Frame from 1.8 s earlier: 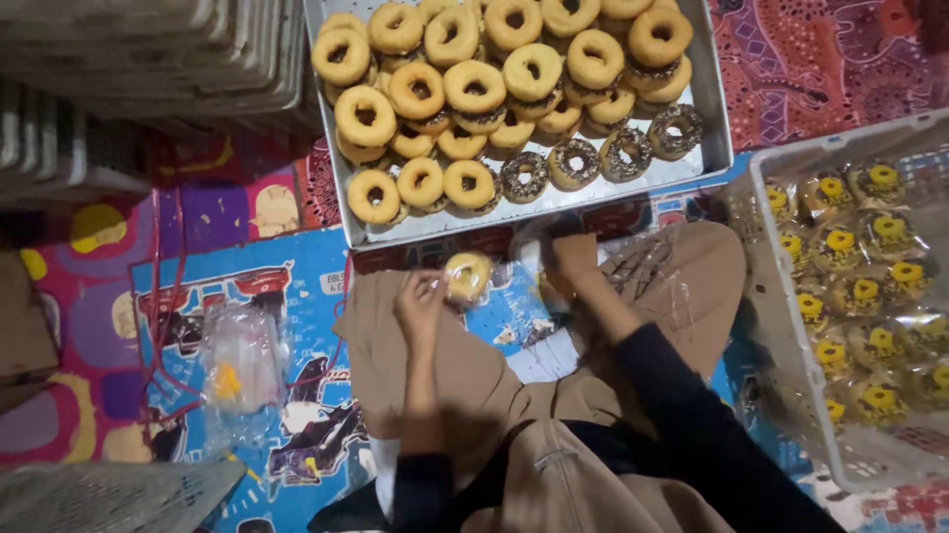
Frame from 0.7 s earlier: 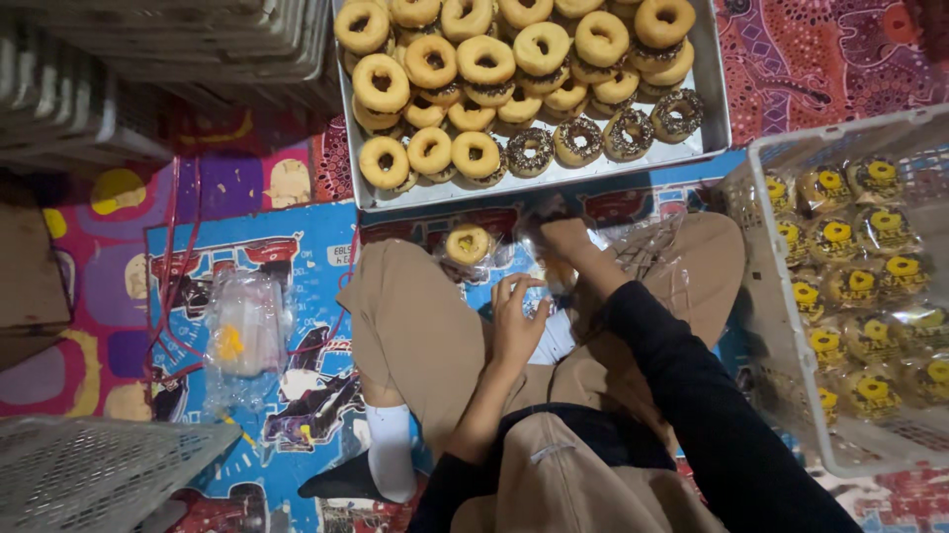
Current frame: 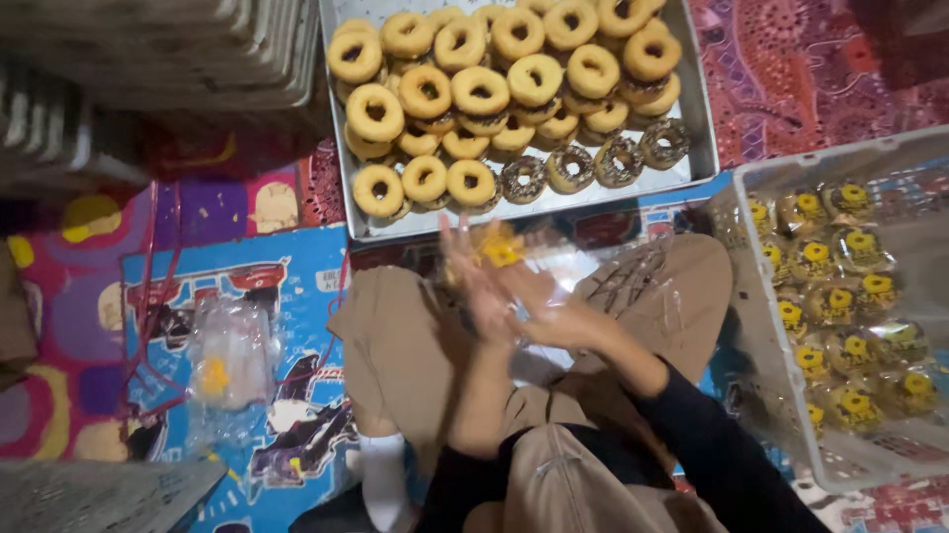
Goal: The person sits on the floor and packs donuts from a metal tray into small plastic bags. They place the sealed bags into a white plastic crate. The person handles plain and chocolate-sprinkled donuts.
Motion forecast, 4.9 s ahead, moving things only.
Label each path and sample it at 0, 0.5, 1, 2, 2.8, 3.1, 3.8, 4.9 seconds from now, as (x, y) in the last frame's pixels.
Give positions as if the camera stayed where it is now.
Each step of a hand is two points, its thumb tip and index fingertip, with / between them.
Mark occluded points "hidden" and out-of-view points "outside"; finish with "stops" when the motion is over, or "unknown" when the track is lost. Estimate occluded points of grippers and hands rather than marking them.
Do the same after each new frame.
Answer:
chocolate-sprinkled ring donut: (470, 182) (493, 177) (446, 262) (516, 309) (430, 343) (452, 279) (451, 262) (455, 268)
clear bag with yellow logo: (498, 247) (395, 250) (434, 256) (516, 309) (430, 346) (450, 282) (451, 264) (455, 268)
clear bag with yellow logo: hidden hidden hidden hidden hidden hidden (537, 285) (327, 275)
left hand: (467, 289)/(459, 244) (358, 259)/(373, 246) (410, 264)/(413, 231) (505, 335)/(505, 319) (406, 348)/(403, 359) (420, 288)/(412, 288) (459, 279)/(453, 270) (290, 277)/(307, 269)
right hand: (502, 310)/(504, 256) (482, 200)/(503, 170) (479, 288)/(470, 240) (549, 327)/(539, 309) (453, 353)/(456, 363) (517, 281)/(523, 278) (531, 268)/(534, 264) (415, 184)/(420, 159)

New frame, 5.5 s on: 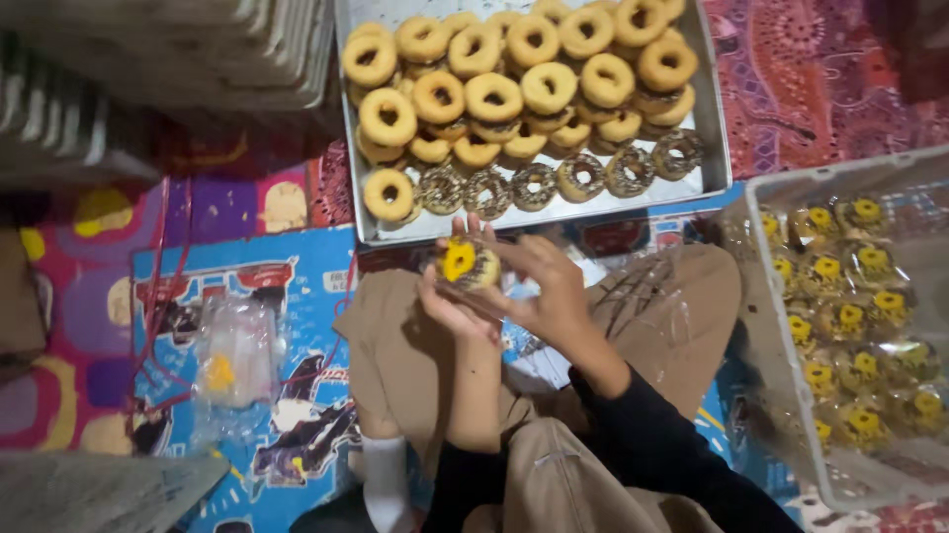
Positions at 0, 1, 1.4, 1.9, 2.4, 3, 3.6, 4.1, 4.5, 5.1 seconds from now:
donut sealed in a clear bag: (473, 279) (473, 279) (473, 279) (473, 279) (473, 279) (473, 279) (473, 279) (473, 279) (484, 282) (726, 325)
chocolate-sprinkled ring donut: (471, 274) (471, 274) (471, 274) (471, 274) (464, 278) (533, 276) (494, 282) (676, 312) (913, 279) outside
chocolate-sprinkled ring donut: (470, 265) (580, 316) (486, 331) (423, 357) (663, 293) (840, 263) (862, 271) (834, 246) stops
clear bag with yellow logo: (471, 274) (471, 274) (471, 274) (471, 274) (464, 278) (533, 276) (494, 282) (676, 312) (913, 279) outside
clear bag with yellow logo: (458, 261) (581, 316) (483, 328) (423, 360) (663, 293) (841, 263) (862, 271) (834, 246) stops
left hand: (417, 264)/(430, 232) (575, 342)/(568, 336) (441, 297)/(441, 295) (397, 364)/(398, 364) (471, 305)/(441, 280) (535, 301)/(532, 278) (497, 296)/(463, 267) (628, 327)/(619, 285) (500, 304)/(472, 267) (616, 302)/(616, 301)
right hand: (486, 292)/(489, 245) (587, 357)/(580, 341) (586, 306)/(574, 269) (444, 354)/(445, 359) (651, 313)/(679, 281) (762, 273)/(796, 242) (850, 256)/(868, 255) (671, 377)/(674, 313) (903, 260)/(922, 261) (722, 331)/(737, 302)

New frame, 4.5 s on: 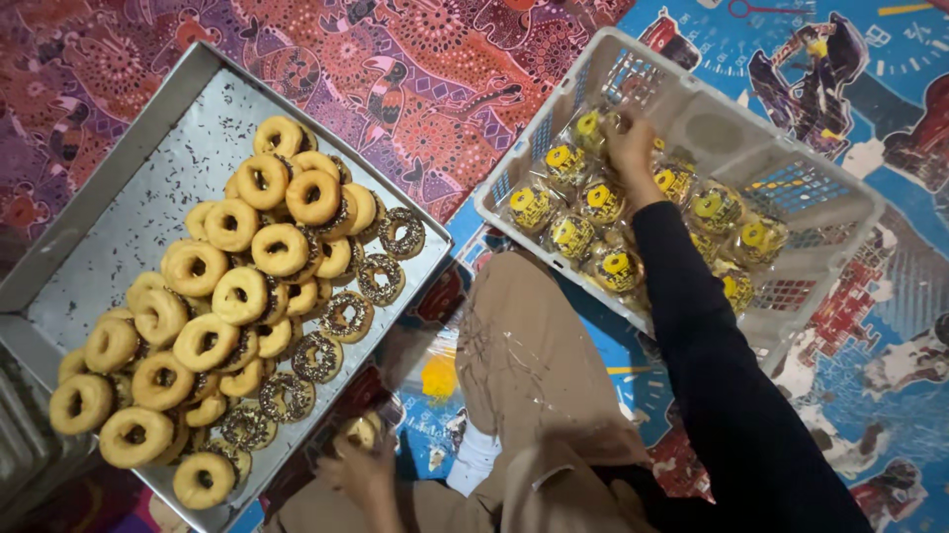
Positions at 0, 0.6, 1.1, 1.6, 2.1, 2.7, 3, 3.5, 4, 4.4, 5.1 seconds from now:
donut sealed in a clear bag: (362, 432) (514, 328) (632, 226) (613, 181) (571, 183) stops
donut sealed in a clear bag: hidden (360, 439) (358, 432) (372, 431) (465, 386) (652, 139) hidden hidden hidden hidden hidden
chocolate-sprinkled ring donut: (615, 127) (621, 167) (621, 167) hidden hidden hidden hidden hidden hidden hidden hidden
chocolate-sprinkled ring donut: (203, 480) (203, 480) (203, 480) (203, 480) (203, 480) (203, 480) (203, 480) (203, 480) (203, 480) (203, 480) (177, 507)
clear bag with yellow logo: (615, 127) (621, 167) (621, 167) hidden hidden hidden hidden hidden hidden hidden hidden
clear bag with yellow logo: hidden hidden hidden hidden hidden hidden hidden (413, 369) (384, 388) (313, 528) outside
left hand: (391, 434)/(341, 431) (437, 381)/(447, 366) (388, 428)/(357, 421) (400, 413)/(362, 413) (474, 390)/(450, 350) (705, 379)/(687, 354) (736, 499)/(762, 479) (446, 489)/(441, 478) (381, 392)/(376, 390) outside outside
right hand: (599, 117)/(611, 104) (516, 335)/(507, 300) (588, 236)/(601, 207) (616, 185)/(631, 170) (519, 402)/(483, 357) (649, 114)/(660, 113) (658, 54)/(667, 56) (387, 370)/(388, 358) (414, 388)/(405, 386) outside/(332, 526) (189, 530)/(179, 489)

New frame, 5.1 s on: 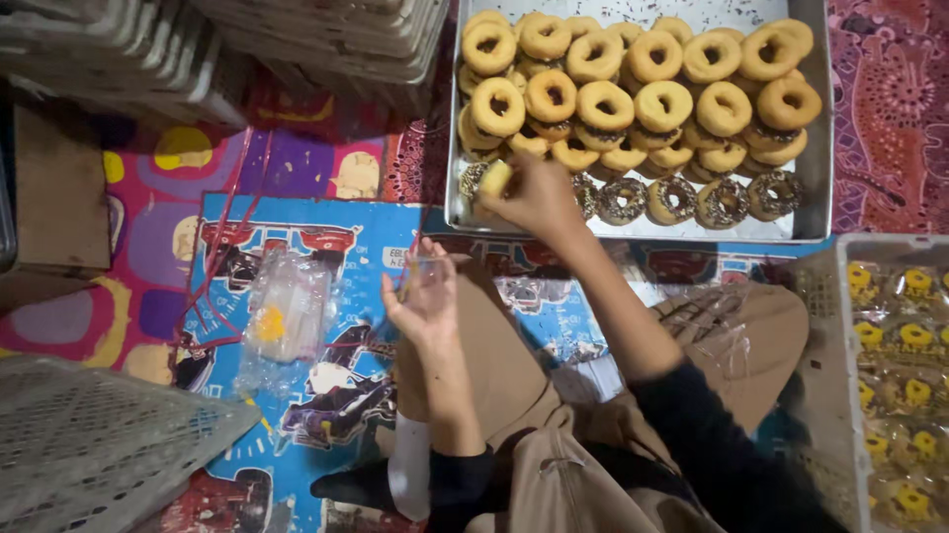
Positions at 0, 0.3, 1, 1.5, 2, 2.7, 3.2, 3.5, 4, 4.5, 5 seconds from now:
chocolate-sprinkled ring donut: (497, 181) (566, 329) (638, 344) (722, 362) (567, 349) (553, 264) (564, 272) (578, 283) stops
clear bag with yellow logo: (421, 278) (510, 305) (658, 343) (805, 395) (588, 346) (556, 266) (565, 274) (578, 283) stops
clear bag with yellow logo: hidden hidden hidden hidden hidden hidden (599, 305) (613, 288) (662, 328) (696, 270) (502, 236)
left hand: (385, 274)/(408, 253) (471, 288)/(493, 263) (590, 299)/(595, 286) (673, 371)/(672, 366) (549, 272)/(546, 265) (528, 273)/(507, 265) (576, 303)/(560, 275) (609, 292)/(589, 278) (655, 323)/(654, 324) (733, 323)/(755, 305) (486, 216)/(495, 214)
right hand: (490, 203)/(511, 174) (576, 354)/(598, 314) (636, 346)/(634, 335) (674, 380)/(676, 364) (628, 326)/(612, 283) (593, 284)/(596, 279) (594, 275)/(593, 268) (610, 304)/(612, 298) (670, 367)/(656, 350) (691, 320)/(686, 290) (667, 161)/(655, 141)

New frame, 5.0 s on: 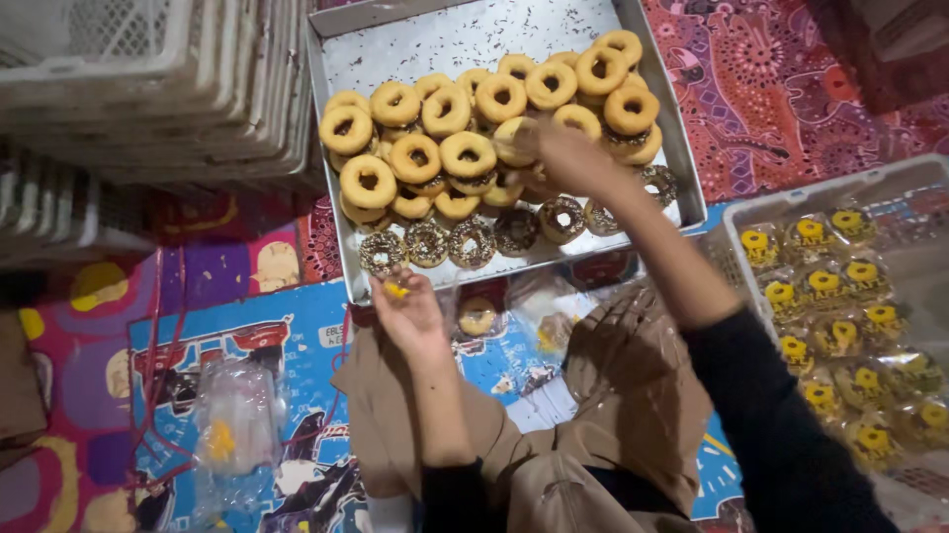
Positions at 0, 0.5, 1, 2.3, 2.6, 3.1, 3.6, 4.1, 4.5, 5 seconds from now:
pale chocolate-sprinkled ring donut: (517, 141) (535, 189) (494, 308) (530, 374) (451, 394) (432, 368) (460, 308) (470, 304) stops
clear bag with yellow logo: (396, 287) (409, 265) (485, 312) (538, 392) (457, 392) (432, 372) (460, 308) (470, 305) stops
clear bag with yellow logo: hidden hidden hidden hidden hidden hidden (534, 316) (528, 291) (572, 323) (488, 262)
left hand: (375, 275)/(384, 269) (391, 260)/(405, 251) (452, 296)/(446, 245) (521, 394)/(520, 387) (420, 344)/(419, 332) (410, 377)/(403, 377) (453, 312)/(441, 307) (517, 308)/(510, 300) (568, 318)/(571, 315) (455, 265)/(454, 244)
right hand: (507, 182)/(492, 167) (542, 210)/(545, 165) (524, 341)/(531, 299) (551, 355)/(555, 326) (551, 345)/(535, 308) (461, 360)/(461, 373) (521, 309)/(515, 303) (539, 312)/(537, 303) (581, 353)/(571, 340) (527, 308)/(510, 275)

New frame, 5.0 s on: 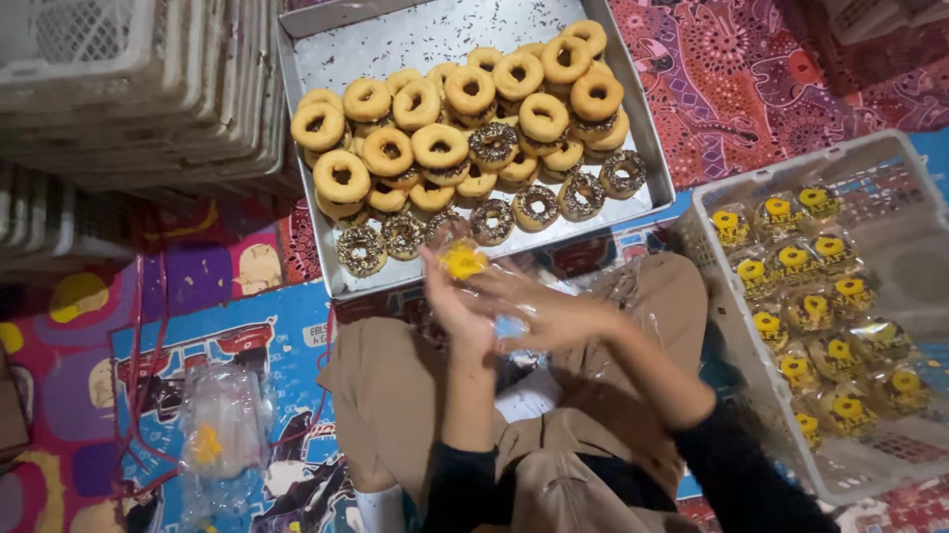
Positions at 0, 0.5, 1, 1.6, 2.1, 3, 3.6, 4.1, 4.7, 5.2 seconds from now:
chocolate-sprinkled ring donut: (543, 117) (538, 111) (430, 300) (525, 365) (478, 388) (429, 329) (442, 310) hidden hidden hidden
golden chocolate-sprinkled ring donut: (596, 96) (596, 96) (596, 96) (596, 96) (596, 96) (596, 96) (596, 96) (596, 96) (555, 213) (436, 294)
clear bag with yellow logo: (464, 262) (387, 278) (417, 288) (525, 357) (481, 387) (427, 332) (442, 310) hidden hidden hidden
clear bag with yellow logo: hidden hidden hidden hidden hidden (521, 309) (508, 296) (487, 273) (427, 273) (410, 297)
clear bag with yellow logo: hidden hidden hidden hidden hidden hidden hidden (488, 216) (386, 243) (386, 243)
left hand: (433, 267)/(432, 246) (357, 284)/(383, 260) (415, 294)/(393, 249) (506, 347)/(498, 337) (465, 374)/(464, 369) (409, 337)/(405, 341) (499, 292)/(480, 280) (453, 286)/(456, 252) (398, 271)/(413, 256) (393, 305)/(396, 256)
right hand: (505, 306)/(488, 274) (523, 141)/(542, 121) (473, 323)/(467, 279) (538, 333)/(529, 313) (572, 284)/(572, 263) (514, 305)/(519, 289) (525, 315)/(524, 313) (536, 342)/(508, 288) (560, 216)/(571, 179) (463, 319)/(472, 274)

